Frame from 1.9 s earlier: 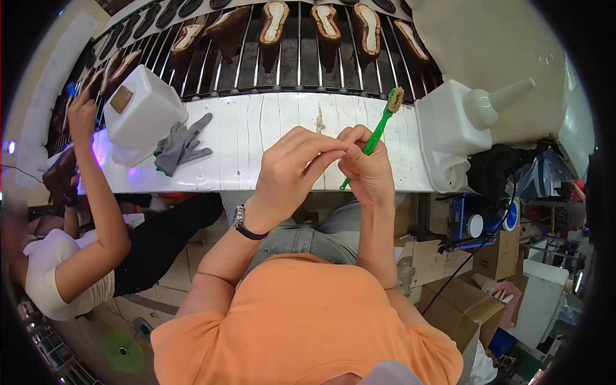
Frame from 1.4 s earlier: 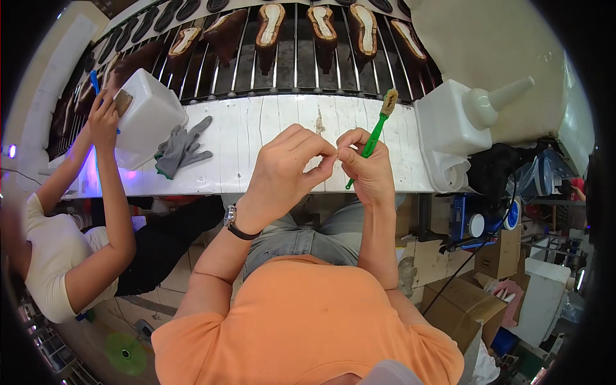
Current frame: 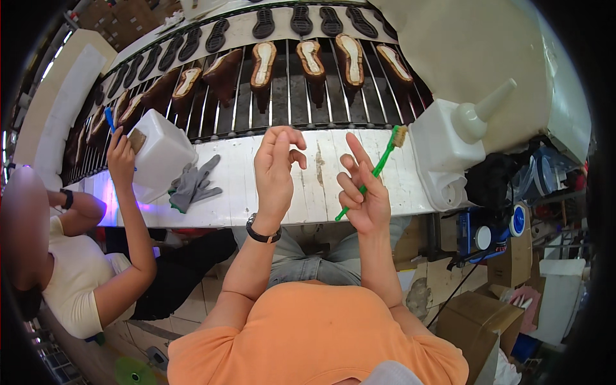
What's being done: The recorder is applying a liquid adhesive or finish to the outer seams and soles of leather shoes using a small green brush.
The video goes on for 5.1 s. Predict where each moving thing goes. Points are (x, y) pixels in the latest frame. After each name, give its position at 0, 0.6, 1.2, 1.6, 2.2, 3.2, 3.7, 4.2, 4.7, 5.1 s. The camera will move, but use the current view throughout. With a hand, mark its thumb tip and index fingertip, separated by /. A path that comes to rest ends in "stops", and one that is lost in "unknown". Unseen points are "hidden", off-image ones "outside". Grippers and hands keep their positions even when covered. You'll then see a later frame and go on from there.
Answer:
green brush: (379, 167) (374, 167) (362, 161) (379, 153) (364, 147) (382, 147) (407, 174) (438, 198) (459, 207) (454, 203)
brown leather ankle boot: (262, 71) (262, 71) (262, 71) (262, 71) (262, 71) (253, 73) (246, 73) (219, 121) (225, 189) (232, 191)
left hand: (285, 131)/(300, 139) (311, 145)/(315, 152) (321, 153)/(319, 173) (330, 167)/(322, 164) (303, 159)/(290, 124) (239, 44)/(257, 50) (224, 41)/(237, 45) (235, 116)/(207, 105) (222, 203)/(208, 191) (244, 202)/(228, 192)
right hand: (364, 164)/(345, 137) (365, 159)/(341, 140) (320, 168)/(323, 154) (352, 146)/(344, 155) (342, 157)/(344, 168) (376, 147)/(373, 161) (419, 171)/(393, 169) (439, 210)/(439, 201) (461, 218)/(465, 219) (458, 211)/(462, 212)

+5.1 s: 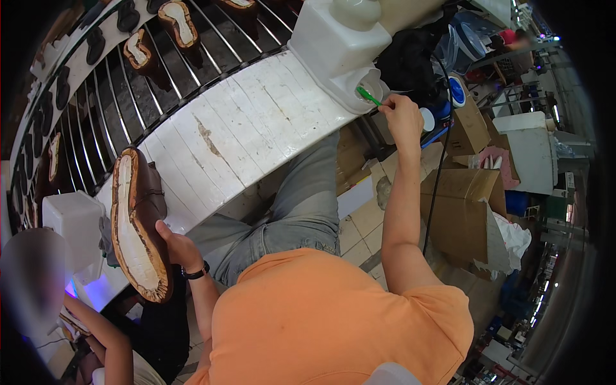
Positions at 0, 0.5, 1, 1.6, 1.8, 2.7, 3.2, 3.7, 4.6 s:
green brush: (374, 100) (375, 104) (217, 201) (202, 171) (192, 144) (211, 189) (192, 176) (227, 233) (150, 199)
brown leather ankle boot: (141, 223) (147, 225) (180, 209) (189, 202) (193, 202) (187, 204) (185, 202) (180, 203) (158, 192)
left hand: (161, 221)/(142, 223) (175, 218)/(155, 216) (197, 206)/(164, 190) (225, 193)/(167, 206) (227, 194)/(173, 207) (203, 196)/(164, 201) (200, 194)/(158, 194) (201, 189)/(153, 185) (186, 230)/(160, 171)
right hand: (383, 107)/(388, 105) (377, 113)/(378, 111) (228, 200)/(219, 191) (210, 175)/(210, 169) (201, 145)/(205, 142) (217, 189)/(215, 183) (207, 177)/(205, 172) (229, 225)/(229, 220) (164, 188)/(153, 180)

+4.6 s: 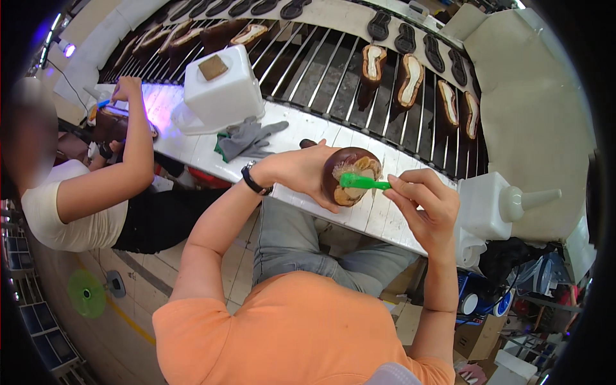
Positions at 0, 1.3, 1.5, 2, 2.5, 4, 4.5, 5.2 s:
green brush: (373, 184) (463, 265) (460, 258) (468, 250) (403, 209) (418, 178) (392, 238) (405, 199)
brown leather ankle boot: (348, 175) (295, 130) (285, 150) (305, 164) (362, 190) (367, 200) (358, 185) (360, 183)
left hand: (335, 214)/(362, 167) (270, 111)/(295, 110) (277, 118)/(313, 139) (283, 141)/(315, 151) (356, 157)/(367, 154) (372, 186)/(376, 162) (358, 162)/(366, 148) (363, 147)/(370, 142)
right hand: (388, 191)/(395, 182) (463, 274)/(465, 275) (459, 276)/(461, 276) (464, 250)/(462, 245) (409, 217)/(413, 209) (428, 191)/(431, 182) (408, 234)/(410, 227) (419, 208)/(420, 201)

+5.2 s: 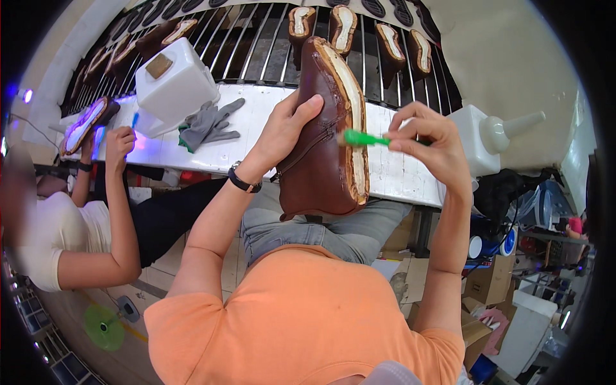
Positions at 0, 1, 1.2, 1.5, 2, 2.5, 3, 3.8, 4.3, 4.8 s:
green brush: (375, 141) (374, 159) (371, 150) (373, 149) (389, 157) (440, 67) (338, 55) (368, 146) (385, 143) (400, 145)
brown leather ankle boot: (325, 135) (328, 189) (328, 193) (330, 197) (327, 188) (279, 87) (282, 108) (269, 132) (275, 133) (239, 54)
left hand: (318, 97)/(327, 93) (349, 151)/(371, 167) (361, 164)/(379, 195) (358, 165)/(386, 203) (354, 163)/(382, 205) (301, 89)/(266, 56) (291, 107)/(262, 88) (268, 122)/(253, 105) (272, 187)/(264, 134) (245, 71)/(241, 61)
right hand: (393, 147)/(393, 140) (387, 164)/(383, 151) (382, 154)/(381, 143) (384, 154)/(380, 143) (402, 151)/(395, 138) (426, 82)/(426, 65) (361, 77)/(356, 62) (375, 163)/(374, 147) (387, 161)/(385, 150) (397, 160)/(395, 151)

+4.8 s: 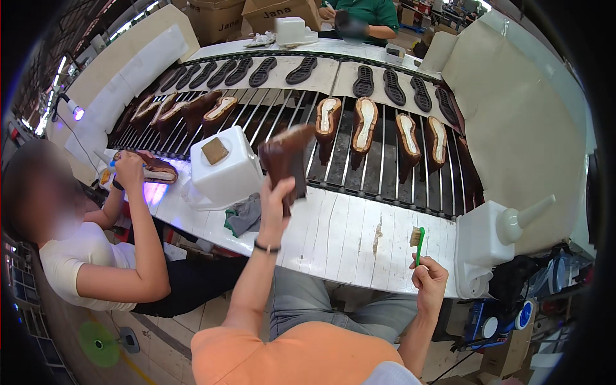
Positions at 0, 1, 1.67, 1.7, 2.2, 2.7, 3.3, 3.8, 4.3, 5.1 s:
green brush: (419, 250) (433, 251) (451, 248) (452, 254) (448, 233) (462, 270) (476, 296) (472, 291) (478, 294) (366, 274)
brown leather ankle boot: (286, 162) (279, 119) stops
brown leather ankle boot: (364, 128) (364, 128) (347, 130) (362, 134) (359, 137) (353, 104) (296, 227) (305, 236) (321, 254) (344, 267)
left hand: (290, 178)/(286, 166) (271, 144)/(265, 140) (332, 104)/(341, 110) (337, 105)/(349, 113) (343, 111)/(357, 118) (281, 120)/(301, 96) (301, 231)/(283, 211) (317, 238)/(301, 220) (338, 266)/(327, 239) (358, 278)/(332, 254)
right hand: (415, 264)/(414, 255) (430, 266)/(430, 257) (444, 266)/(443, 257) (445, 266)/(444, 258) (444, 247)/(441, 241) (457, 286)/(461, 280) (476, 307)/(479, 305) (475, 303)/(479, 301) (473, 296)/(474, 292) (369, 280)/(372, 274)

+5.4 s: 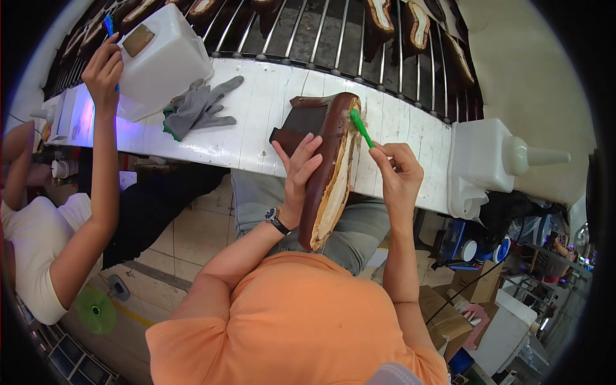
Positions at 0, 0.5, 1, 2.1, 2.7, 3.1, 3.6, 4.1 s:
green brush: (367, 138) (366, 144) (348, 207) (373, 204) (390, 154) (430, 136) (411, 115) (472, 229)
brown leather ankle boot: (325, 167) (326, 165) (325, 162) (328, 180) (340, 153) (341, 137) (344, 139) (275, 86)
left hand: (335, 179)/(320, 160) (342, 181)/(319, 154) (341, 175)/(319, 136) (345, 214)/(348, 136) (327, 206)/(357, 139) (310, 179)/(350, 142) (312, 182)/(356, 141) (250, 103)/(256, 75)
right hand: (373, 151)/(375, 148) (377, 156)/(378, 155) (364, 205)/(364, 199) (384, 215)/(390, 204) (397, 169)/(404, 159) (440, 158)/(445, 141) (430, 148)/(436, 137) (467, 236)/(470, 236)

